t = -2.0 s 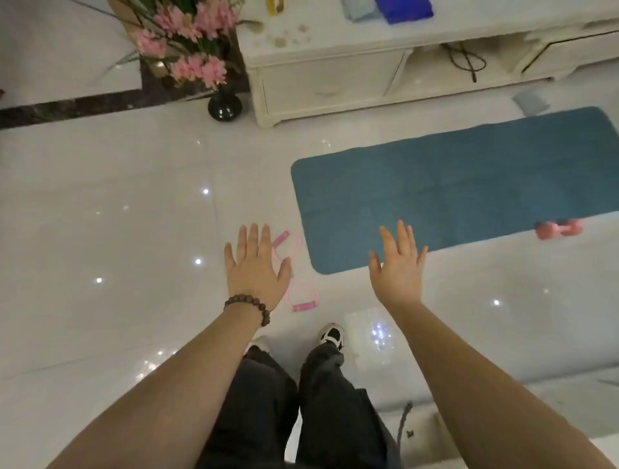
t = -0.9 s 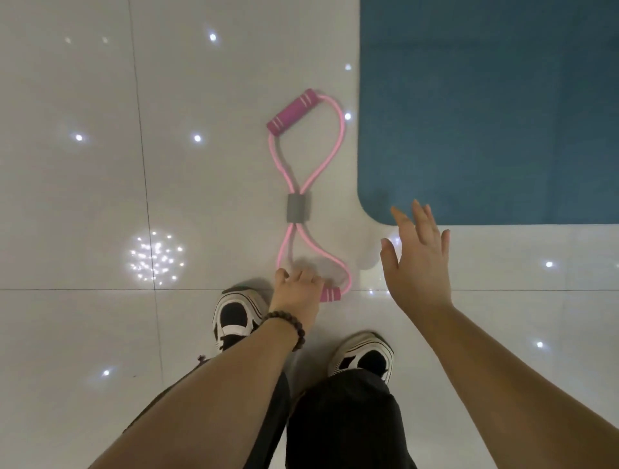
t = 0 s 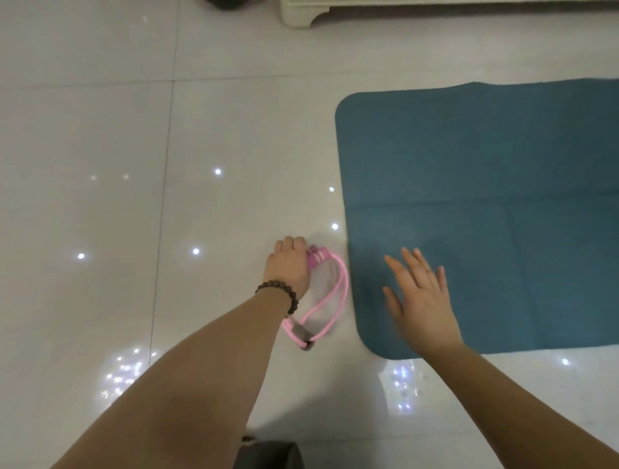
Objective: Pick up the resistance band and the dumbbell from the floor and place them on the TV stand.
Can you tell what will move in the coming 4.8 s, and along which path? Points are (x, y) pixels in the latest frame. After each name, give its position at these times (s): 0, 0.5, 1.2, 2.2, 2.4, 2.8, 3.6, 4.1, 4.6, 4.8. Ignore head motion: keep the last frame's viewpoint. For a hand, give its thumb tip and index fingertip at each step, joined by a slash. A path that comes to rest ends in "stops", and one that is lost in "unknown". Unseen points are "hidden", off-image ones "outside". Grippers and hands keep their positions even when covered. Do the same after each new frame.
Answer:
pink resistance band: (315, 290) (438, 247) hidden hidden hidden hidden hidden outside outside outside

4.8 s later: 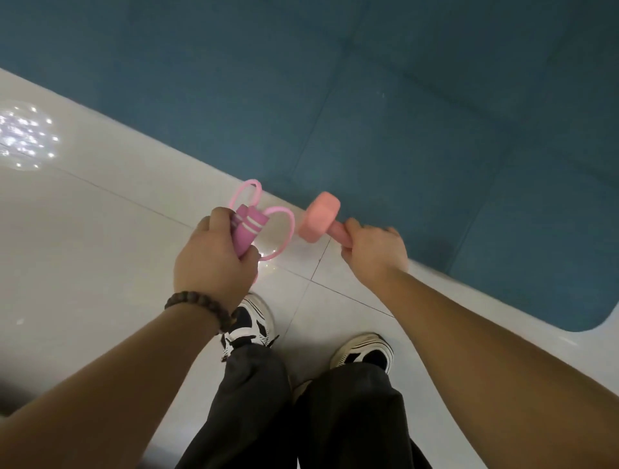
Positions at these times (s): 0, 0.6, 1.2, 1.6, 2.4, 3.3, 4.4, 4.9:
pink resistance band: (254, 226) hidden hidden hidden hidden hidden outside outside
pink dumbbell: (340, 232) hidden hidden hidden hidden hidden outside outside

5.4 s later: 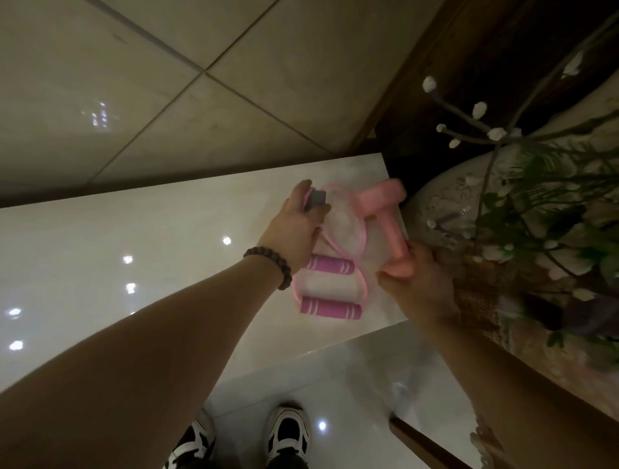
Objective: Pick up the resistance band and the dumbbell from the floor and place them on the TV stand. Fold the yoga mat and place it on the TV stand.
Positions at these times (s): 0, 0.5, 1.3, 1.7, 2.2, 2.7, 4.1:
pink resistance band: (332, 254) (329, 226) stops
pink dumbbell: (392, 229) (394, 215) (400, 229) (395, 229) stops
left hand: (320, 223)/(327, 199) (340, 277)/(318, 221) (335, 289)/(320, 232) (345, 276)/(321, 224) (325, 278)/(287, 213) unknown
right hand: (375, 278)/(404, 248) (369, 254)/(403, 232) (387, 270)/(413, 245) (380, 270)/(418, 237) (377, 278)/(418, 240) outside/(520, 355) unknown

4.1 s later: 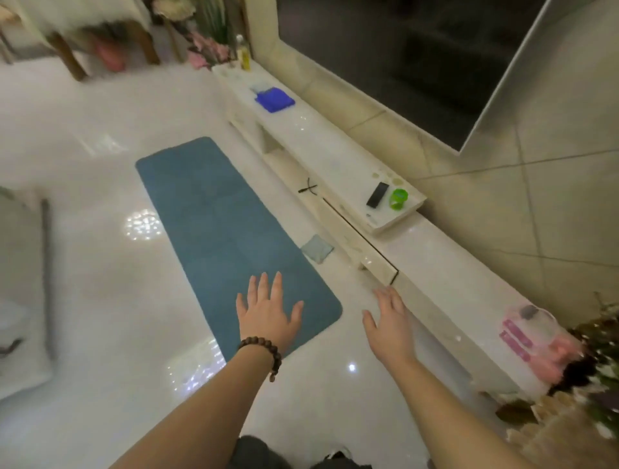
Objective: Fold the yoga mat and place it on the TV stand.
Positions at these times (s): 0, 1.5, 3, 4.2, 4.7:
blue and green yoga mat: (227, 237) (227, 237) (227, 237) (227, 237) (226, 224)
left hand: (299, 296)/(277, 269) (27, 206)/(22, 189) (146, 147)/(156, 138) (212, 219)/(225, 203) (212, 218)/(225, 202)
right hand: (366, 308)/(375, 287) (95, 216)/(109, 204) (157, 177)/(169, 176) (262, 212)/(275, 212) (248, 212)/(252, 215)

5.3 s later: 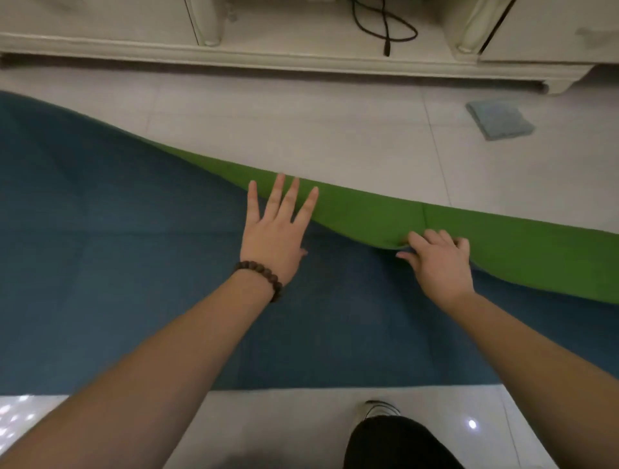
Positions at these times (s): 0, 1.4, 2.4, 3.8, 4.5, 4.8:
blue and green yoga mat: (280, 280) (320, 317) (325, 286) (325, 271) (284, 267) (273, 259)
left hand: (308, 245)/(312, 185) (312, 244)/(291, 230) (409, 286)/(396, 251) (376, 334)/(366, 281) (120, 327)/(151, 277) (101, 318)/(146, 271)
right hand: (402, 252)/(415, 253) (398, 252)/(405, 226) (463, 283)/(472, 262) (443, 299)/(460, 269) (286, 345)/(271, 290) (280, 325)/(252, 296)

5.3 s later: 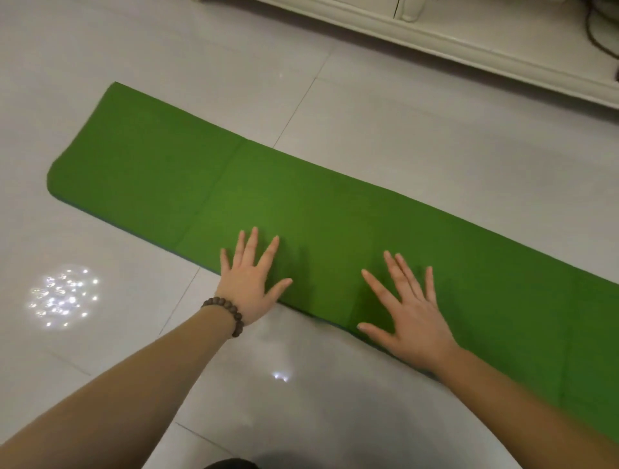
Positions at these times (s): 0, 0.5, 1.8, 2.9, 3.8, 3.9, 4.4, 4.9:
blue and green yoga mat: (377, 266) (377, 264) (222, 217) (378, 270) (483, 310) (480, 308) (492, 317) (430, 293)
left hand: (292, 276)/(276, 235) (345, 296)/(327, 248) (206, 216)/(174, 205) (422, 313)/(387, 266) outside/(595, 366) outside/(572, 371) outside/(590, 377) (293, 309)/(272, 266)
right hand: (359, 317)/(364, 269) (358, 271)/(364, 240) (133, 130)/(141, 109) (408, 262)/(414, 232) outside outside outside (408, 300)/(414, 263)

